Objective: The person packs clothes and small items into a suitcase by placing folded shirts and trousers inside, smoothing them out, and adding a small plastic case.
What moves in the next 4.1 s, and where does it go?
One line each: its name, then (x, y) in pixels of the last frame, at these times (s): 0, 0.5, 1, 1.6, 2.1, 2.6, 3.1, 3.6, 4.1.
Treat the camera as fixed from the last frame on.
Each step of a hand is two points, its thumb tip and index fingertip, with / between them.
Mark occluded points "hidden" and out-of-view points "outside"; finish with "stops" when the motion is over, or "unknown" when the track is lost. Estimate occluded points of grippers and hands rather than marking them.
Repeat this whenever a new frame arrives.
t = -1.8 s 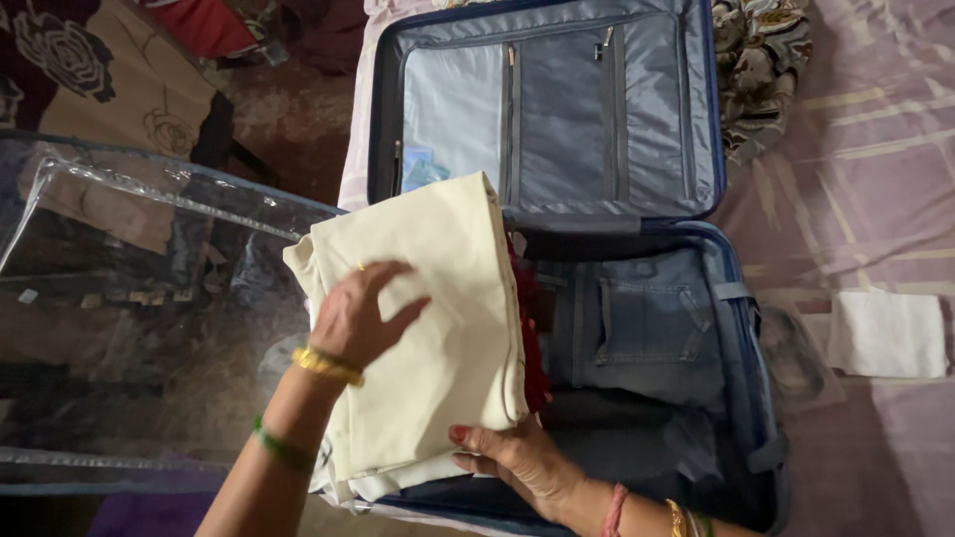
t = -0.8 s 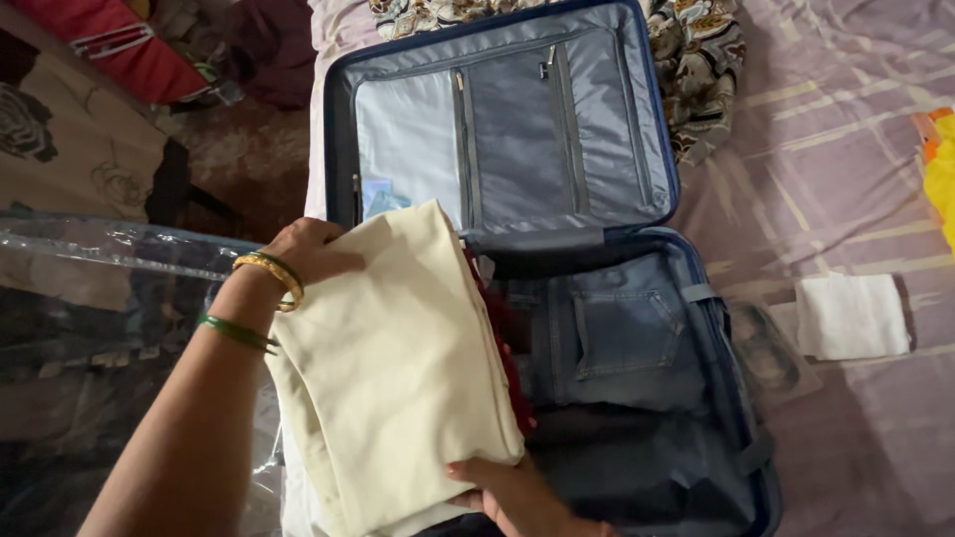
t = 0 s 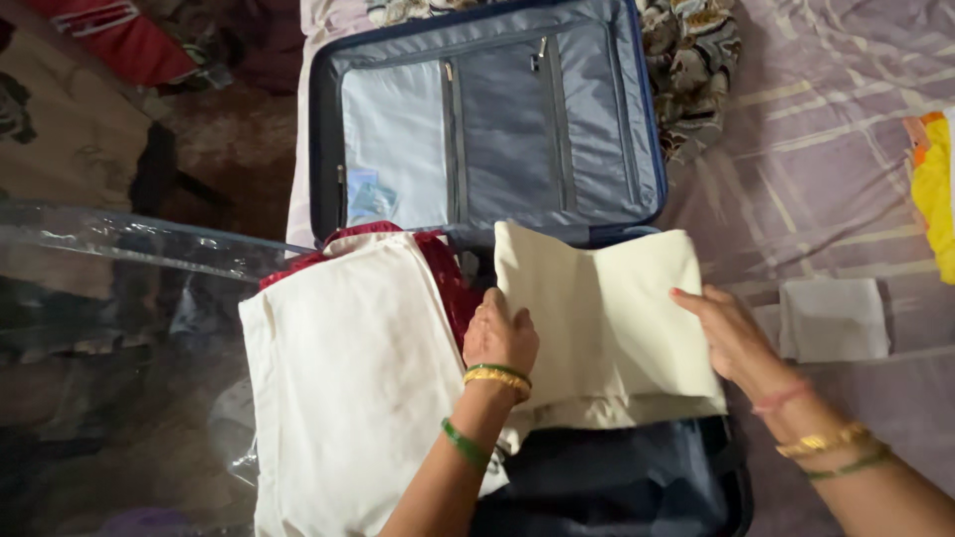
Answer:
cream folded trousers: (604, 325) (579, 327) (569, 330) (583, 323) stops
white folded trousers: (358, 388) (358, 388) (358, 388) (358, 388) (358, 388) (358, 388) (358, 388) (358, 384) (434, 370)
left hand: (528, 313)/(508, 308) (503, 341)/(489, 333) (495, 325)/(481, 299) (544, 301)/(511, 275) (549, 326)/(513, 300) (604, 366)/(571, 325) (464, 500)/(439, 422) (404, 496)/(394, 481) (466, 387)/(459, 382)
right hand: (675, 297)/(667, 293) (650, 301)/(650, 299) (654, 314)/(668, 269) (601, 298)/(614, 260) (603, 325)/(613, 282) (608, 328)/(613, 292) (569, 392)/(565, 374) (474, 408)/(468, 410) (504, 460)/(492, 407)

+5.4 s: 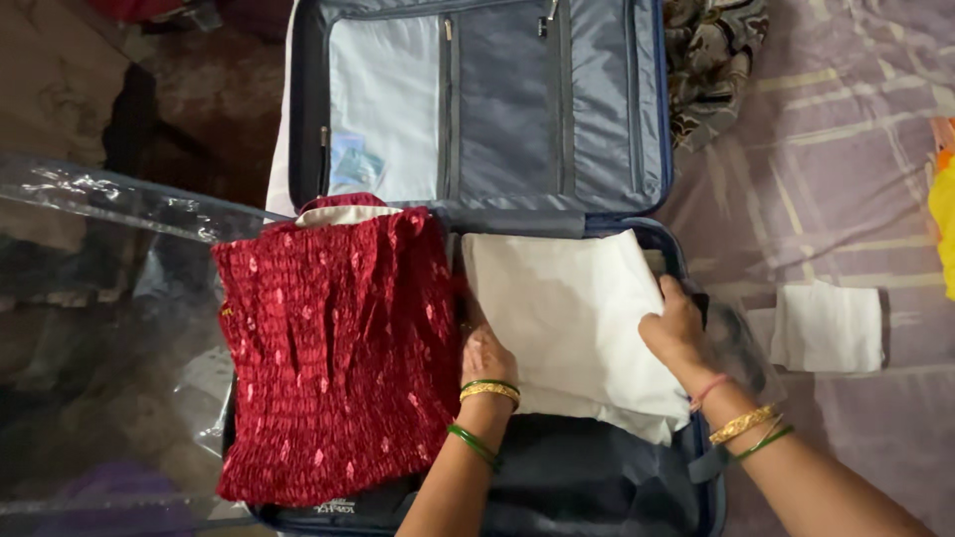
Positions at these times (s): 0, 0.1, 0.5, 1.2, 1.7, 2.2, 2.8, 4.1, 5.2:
red patterned garment: (337, 352) (337, 352) (337, 352) (337, 352) (337, 352) (337, 352) (337, 352) (370, 329) (365, 407)
left hand: (489, 343)/(489, 331) (489, 344)/(486, 330) (478, 342)/(466, 298) (525, 285)/(500, 249) (527, 302)/(499, 270) (530, 327)/(498, 294) (534, 349)/(518, 326) (366, 397)/(381, 389) (320, 437)/(331, 397)
right hand: (654, 311)/(664, 270) (653, 313)/(665, 261) (648, 303)/(645, 246) (591, 284)/(606, 242) (587, 302)/(601, 260) (584, 325)/(595, 285) (544, 342)/(538, 320) (371, 442)/(368, 424) (409, 345)/(391, 326)

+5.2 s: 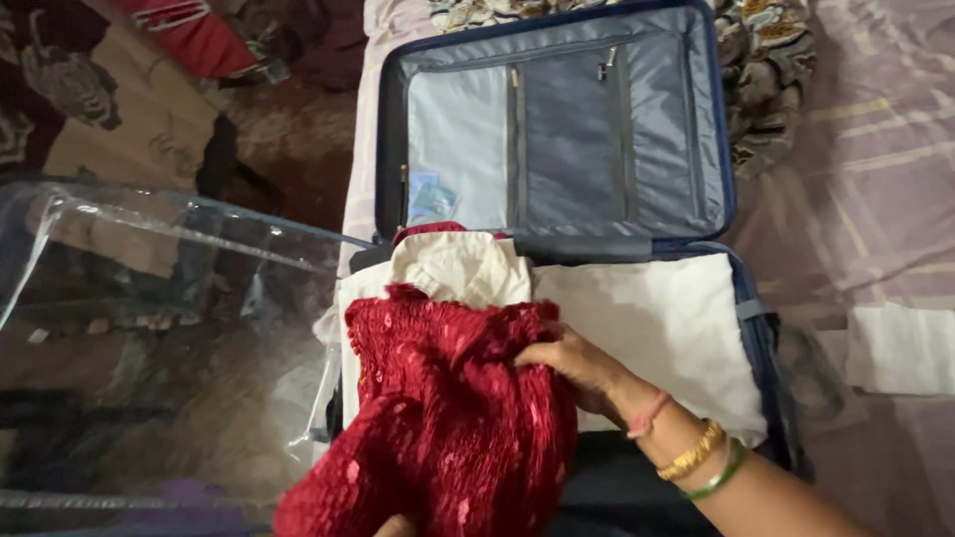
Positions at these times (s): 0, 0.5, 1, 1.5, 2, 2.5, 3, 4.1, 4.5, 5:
red patterned garment: (448, 418) (587, 337) (640, 359) (643, 364) (673, 316) (631, 338) (623, 323) (632, 320) stops
left hand: (436, 438)/(438, 402) (559, 359)/(567, 319) (580, 373)/(573, 366) (600, 411)/(563, 377) (556, 339)/(585, 282) (558, 371)/(560, 325) (638, 408)/(654, 380) (610, 321)/(591, 270) (599, 295)/(575, 257) (661, 414)/(621, 343)
right hand: (515, 354)/(493, 337) (667, 337)/(641, 307) (713, 377)/(715, 355) (731, 383)/(737, 363) (766, 360)/(780, 327) (703, 394)/(751, 354) (696, 346)/(696, 298) (658, 309)/(674, 270) (656, 311)/(672, 274) (661, 318)/(675, 280)

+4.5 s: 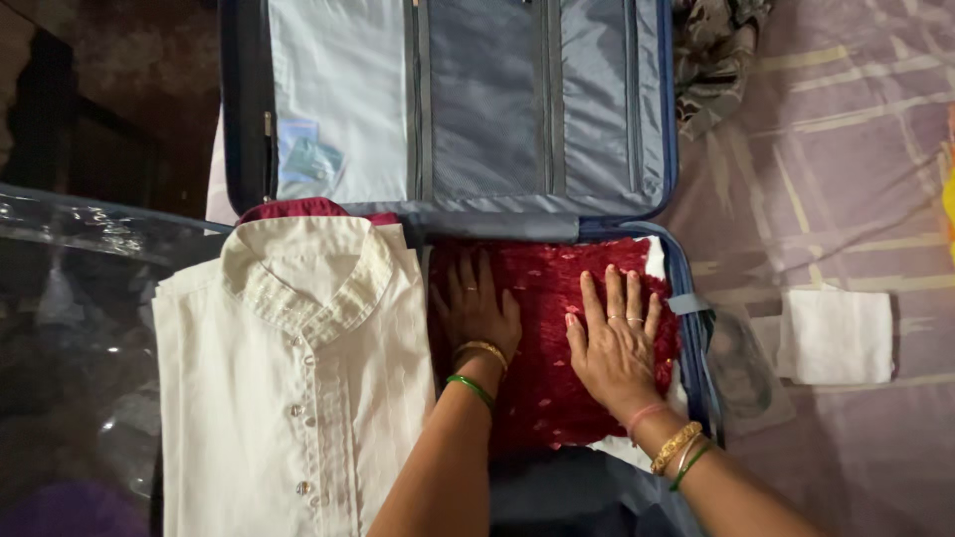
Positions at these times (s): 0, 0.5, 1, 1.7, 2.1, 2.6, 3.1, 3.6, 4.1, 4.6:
white collared shirt: (295, 385) (295, 385) (295, 385) (295, 385) (295, 385) (295, 385) (282, 400) (269, 386) (285, 374) (400, 380)
left hand: (511, 297)/(482, 252) (572, 447)/(529, 364) (495, 416)/(495, 378) (538, 438)/(542, 390) (360, 477)/(362, 446) outside/(301, 518) outside/(299, 518) (280, 522)/(277, 505) (332, 429)/(346, 408) (285, 339)/(231, 315)
right hand: (571, 319)/(589, 275) (576, 329)/(592, 282) (584, 333)/(600, 285) (583, 360)/(584, 312) (465, 391)/(462, 370) (291, 360)/(259, 324) (292, 320)/(289, 318) (320, 369)/(317, 353) (362, 386)/(377, 359) (460, 412)/(459, 371)

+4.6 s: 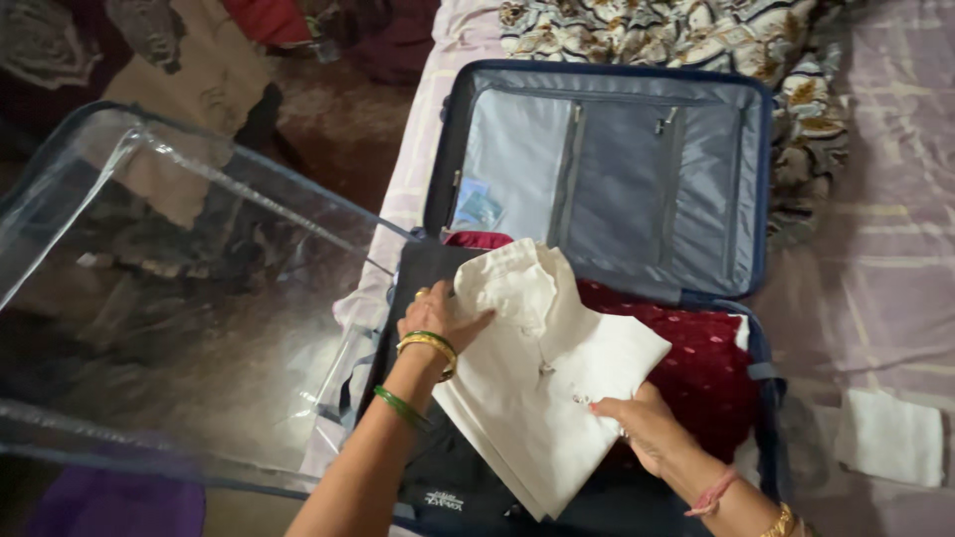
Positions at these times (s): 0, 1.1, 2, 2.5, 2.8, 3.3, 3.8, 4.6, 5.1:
white collared shirt: (545, 373) (651, 390) (663, 372) stops
black buttoned shirt: (433, 433) (433, 433) (433, 433) (433, 433) (433, 433) (433, 433) (433, 433) (466, 362) (526, 345)
left hand: (490, 315)/(449, 289) (574, 399)/(562, 390) (646, 390)/(646, 329) (637, 344)/(624, 305) (633, 341)/(623, 301) (623, 355)/(607, 314) (589, 299)/(598, 272) (502, 285)/(497, 256) (557, 259)/(537, 224)
right hand: (596, 406)/(591, 379) (727, 391)/(729, 359) (682, 349)/(699, 314) (682, 345)/(706, 310) (680, 342)/(705, 307) (681, 369)/(703, 332) (686, 394)/(699, 359) (575, 368)/(575, 345) (626, 388)/(601, 370)

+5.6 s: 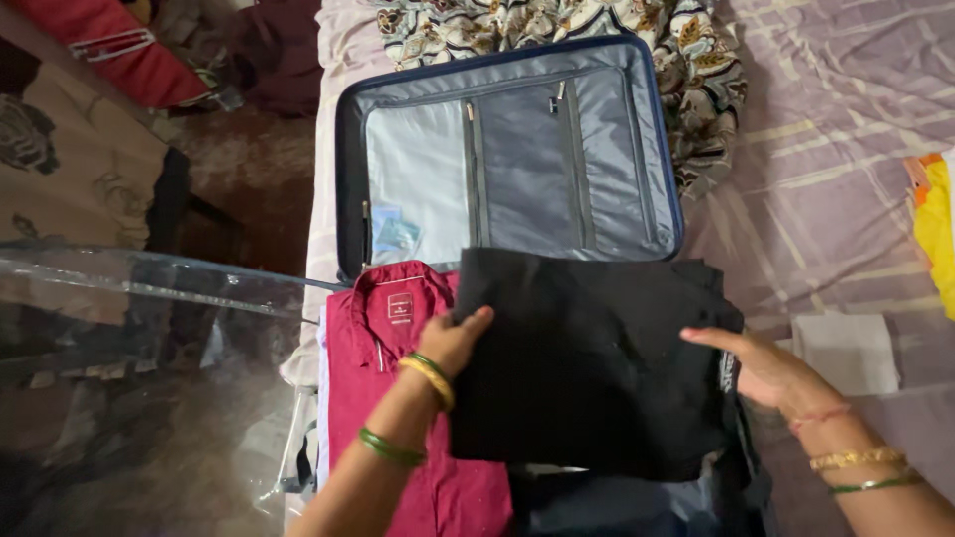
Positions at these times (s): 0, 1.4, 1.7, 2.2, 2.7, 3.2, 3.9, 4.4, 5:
grey-blue suitcase strap: (712, 326) (712, 326) (712, 326) (712, 326) (712, 326) (726, 330) (785, 351) (788, 368) (723, 335)
left hand: (486, 311)/(478, 315) (551, 341)/(525, 304) (551, 341)/(527, 304) (549, 339)/(525, 304) (547, 341)/(525, 304) (550, 341)/(526, 304) (718, 380)/(680, 306) (706, 381)/(678, 310) (555, 351)/(526, 314)
right hand: (691, 334)/(666, 329) (619, 327)/(622, 289) (620, 324)/(622, 286) (630, 333)/(634, 294) (626, 333)/(636, 289) (733, 335)/(732, 304) (803, 350)/(792, 342) (793, 376)/(778, 374) (719, 343)/(712, 333)

